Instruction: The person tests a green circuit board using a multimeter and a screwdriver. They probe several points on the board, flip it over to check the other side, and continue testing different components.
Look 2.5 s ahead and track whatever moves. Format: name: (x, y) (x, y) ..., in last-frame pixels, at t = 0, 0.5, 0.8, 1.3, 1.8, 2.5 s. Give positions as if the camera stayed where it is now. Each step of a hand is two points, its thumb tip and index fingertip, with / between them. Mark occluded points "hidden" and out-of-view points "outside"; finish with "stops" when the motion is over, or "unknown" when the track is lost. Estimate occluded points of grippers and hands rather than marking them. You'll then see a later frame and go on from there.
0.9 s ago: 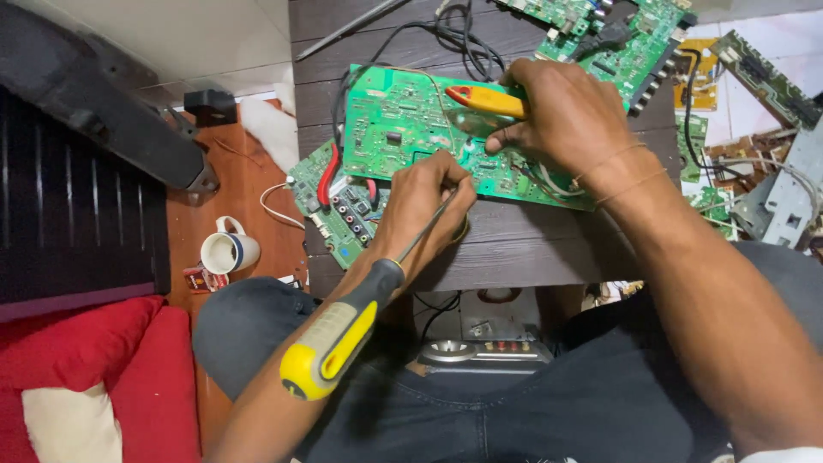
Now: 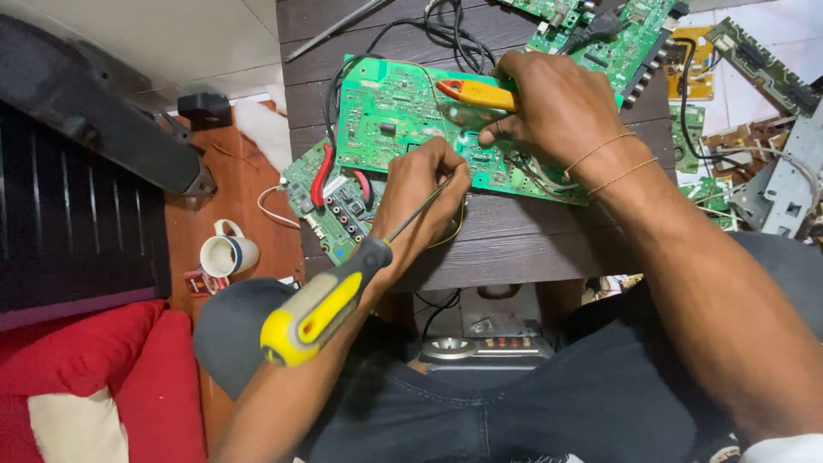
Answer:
yellow and gray screwdriver: (360, 268) (359, 264) (359, 264) (357, 273) (363, 262) (203, 264)
left hand: (463, 166)/(457, 180) (464, 163)/(457, 179) (465, 162)/(457, 177) (460, 169)/(451, 184) (463, 164)/(457, 179) (396, 104)/(394, 122)
right hand: (479, 146)/(507, 82) (477, 146)/(506, 83) (478, 145)/(504, 80) (478, 147)/(502, 76) (479, 145)/(505, 79) (478, 140)/(485, 77)

